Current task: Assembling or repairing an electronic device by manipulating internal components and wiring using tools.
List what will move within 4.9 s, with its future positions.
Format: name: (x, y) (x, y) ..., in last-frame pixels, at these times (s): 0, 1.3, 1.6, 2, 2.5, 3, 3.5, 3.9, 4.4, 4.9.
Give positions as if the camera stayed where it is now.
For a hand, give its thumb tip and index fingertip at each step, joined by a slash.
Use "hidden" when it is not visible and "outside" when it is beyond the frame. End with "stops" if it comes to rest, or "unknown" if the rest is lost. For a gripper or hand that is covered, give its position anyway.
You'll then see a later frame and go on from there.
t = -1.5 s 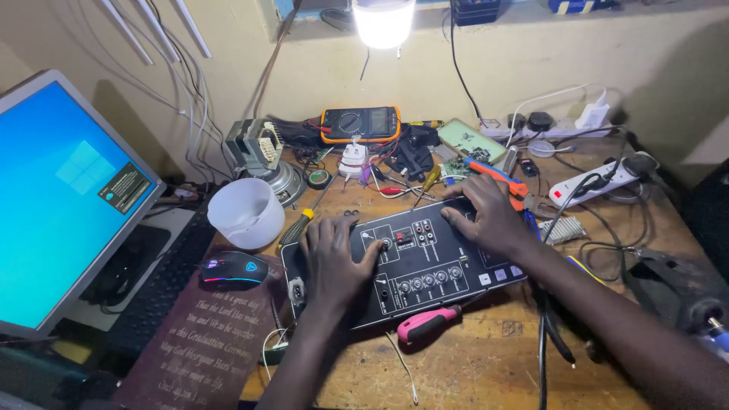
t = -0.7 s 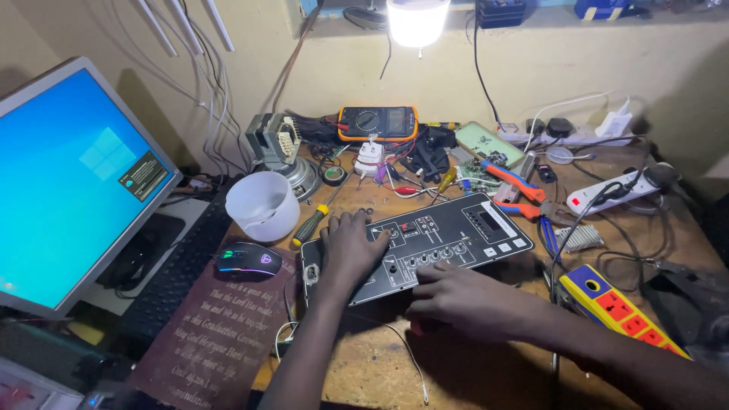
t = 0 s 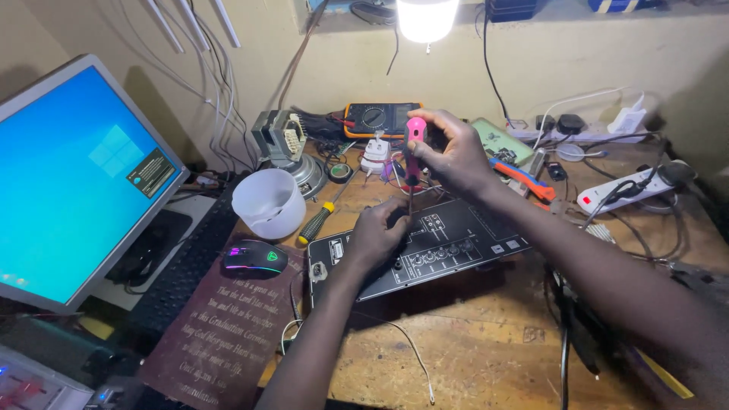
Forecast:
pink and black screwdriver: (413, 157) (395, 153) (403, 157) (395, 153) (398, 155) (393, 153) (403, 141) (411, 131) (409, 130) (440, 148)
left hand: (408, 219)/(412, 210) (411, 198)/(412, 193) (415, 197)/(414, 195) (429, 185)/(415, 186) (423, 187)/(411, 190) (423, 190)/(416, 186) (420, 223)/(415, 219) (384, 215)/(392, 215) (278, 191)/(279, 182) (387, 205)/(392, 205)
right hand: (407, 143)/(410, 110) (388, 114)/(377, 139) (389, 126)/(372, 112) (371, 135)/(370, 122) (375, 142)/(375, 109) (372, 160)/(378, 112) (387, 134)/(390, 92) (398, 118)/(401, 82) (390, 122)/(399, 80) (428, 134)/(429, 104)

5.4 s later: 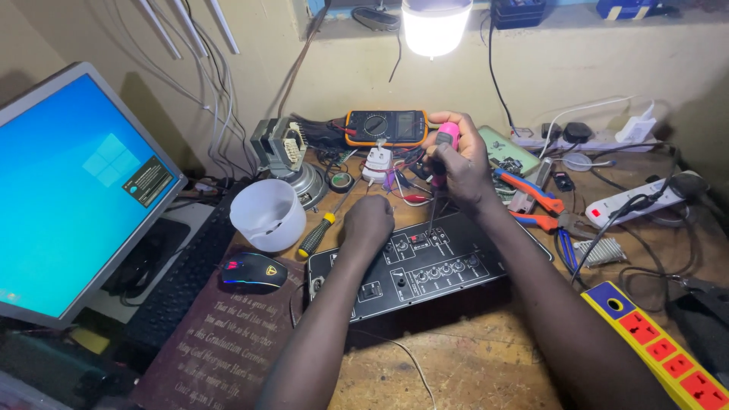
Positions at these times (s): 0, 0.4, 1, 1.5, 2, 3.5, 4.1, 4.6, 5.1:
pink and black screwdriver: (442, 159) (437, 161) (434, 165) (432, 168) (427, 167) (433, 163) (430, 166) (422, 164) (432, 166)
left hand: (384, 215)/(389, 222) (383, 222)/(391, 220) (371, 220)/(380, 215) (362, 211)/(365, 208) (335, 201)/(345, 195) (267, 214)/(277, 210) (430, 216)/(429, 207) (427, 218)/(428, 217) (438, 214)/(435, 213)
right hand: (430, 150)/(432, 121) (426, 152)/(425, 122) (422, 156)/(420, 126) (417, 160)/(415, 130) (412, 159)/(410, 129) (432, 119)/(428, 124) (430, 121)/(425, 127) (422, 114)/(402, 123) (435, 107)/(412, 136)

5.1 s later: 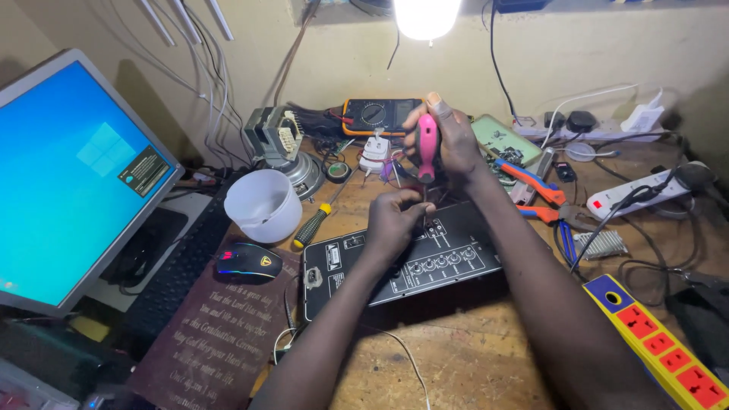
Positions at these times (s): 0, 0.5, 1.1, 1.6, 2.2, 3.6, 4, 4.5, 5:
pink and black screwdriver: (426, 156) (426, 159) (422, 154) (426, 152) (437, 128) (449, 146) (445, 146) (434, 154) (430, 155)
left hand: (432, 206)/(430, 205) (438, 201)/(429, 195) (446, 197)/(426, 186) (442, 206)/(425, 200) (387, 207)/(385, 210) (419, 233)/(416, 229) (419, 234)/(415, 228) (427, 209)/(432, 210) (435, 203)/(438, 204)
right hand: (428, 95)/(405, 126) (408, 133)/(397, 108) (397, 152)/(405, 107) (404, 147)/(406, 97) (427, 120)/(424, 67) (438, 124)/(432, 107) (433, 126)/(427, 107) (420, 122)/(421, 146) (413, 129)/(407, 116)

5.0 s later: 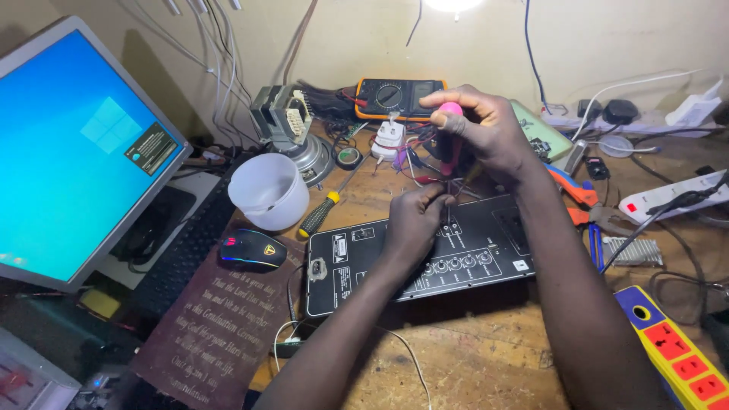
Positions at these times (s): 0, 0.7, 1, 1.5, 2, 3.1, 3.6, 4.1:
pink and black screwdriver: (449, 146) (453, 147) (464, 146) (455, 143) (451, 142) (475, 135) (501, 115) (488, 146)
left hand: (450, 199)/(454, 200) (459, 197)/(462, 196) (475, 190)/(446, 202) (483, 189)/(438, 194) (480, 188)/(460, 182) (454, 221)/(450, 220) (279, 176)/(281, 177) (403, 207)/(403, 190)
right hand: (431, 116)/(425, 101) (465, 91)/(441, 95) (459, 110)/(452, 109) (436, 134)/(432, 110) (431, 149)/(423, 97) (450, 118)/(444, 75) (477, 98)/(478, 57) (474, 107)/(480, 108)

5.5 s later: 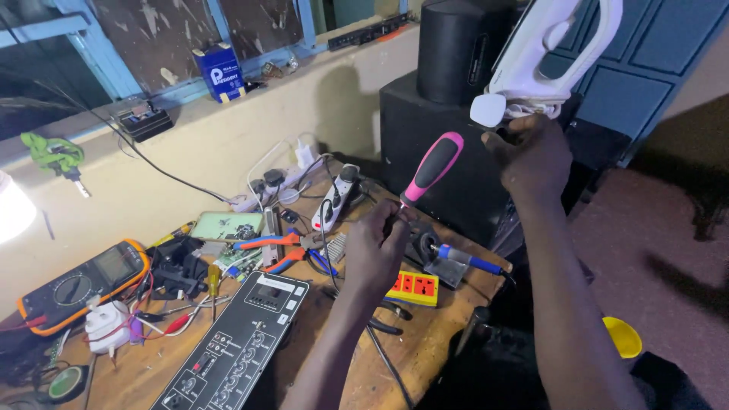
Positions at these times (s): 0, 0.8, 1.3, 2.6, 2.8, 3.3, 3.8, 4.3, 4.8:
pink and black screwdriver: (429, 171) (252, 210) (163, 331) (182, 288) (214, 251) (228, 265) (208, 283) (212, 315) (209, 315)
black amplifier control panel: (224, 359) (224, 359) (224, 359) (224, 359) (208, 386) (218, 396) (221, 397) (225, 394) (218, 391)
small round magnet: hidden (319, 226) (227, 280) hidden hidden hidden hidden hidden hidden
left hand: (403, 221)/(413, 220) (301, 239)/(293, 229) (216, 294)/(202, 284) (197, 341)/(193, 332) (169, 375)/(154, 389) (191, 378)/(161, 381) outside/(160, 372) (195, 400)/(174, 366) (191, 384)/(181, 380)
right hand: (486, 139)/(513, 129) (328, 224)/(317, 221) (232, 276)/(220, 276) (159, 294)/(161, 290) (197, 250)/(194, 246) (207, 244)/(191, 261) (204, 315)/(199, 298) (219, 355)/(211, 319) (212, 355)/(209, 317)

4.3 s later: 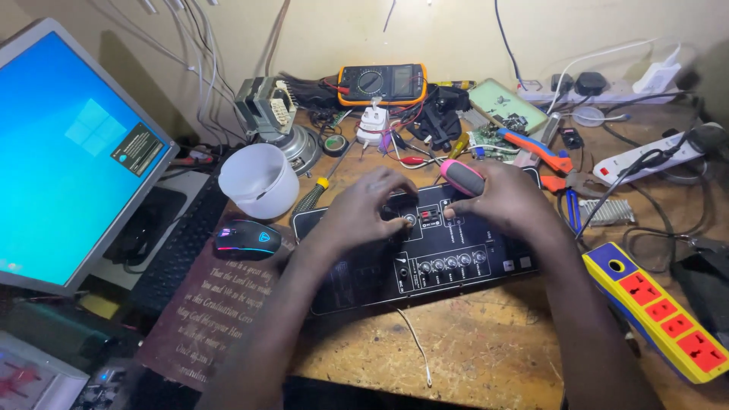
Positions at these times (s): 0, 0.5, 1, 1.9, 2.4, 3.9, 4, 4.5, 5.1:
pink and black screwdriver: (465, 178) (459, 175) (495, 171) (589, 160) (574, 148) (525, 152) (521, 152) (499, 144) (521, 133)
black amplifier control panel: (421, 244) (417, 237) (410, 228) (421, 228) (423, 235) (418, 230) (417, 229) (422, 227) (422, 226)
left hand: (407, 229)/(413, 193) (408, 215)/(402, 205) (395, 214)/(396, 205) (424, 281)/(418, 235) (430, 294)/(424, 250) (426, 285)/(419, 245) (423, 282)/(418, 242) (417, 280)/(420, 240) (424, 274)/(418, 230)
right hand: (447, 214)/(457, 180) (441, 209)/(455, 177) (481, 187)/(495, 166) (600, 164)/(594, 121) (593, 117)/(570, 104) (521, 128)/(522, 118) (509, 130)/(518, 119) (511, 120)/(496, 99) (549, 86)/(504, 99)

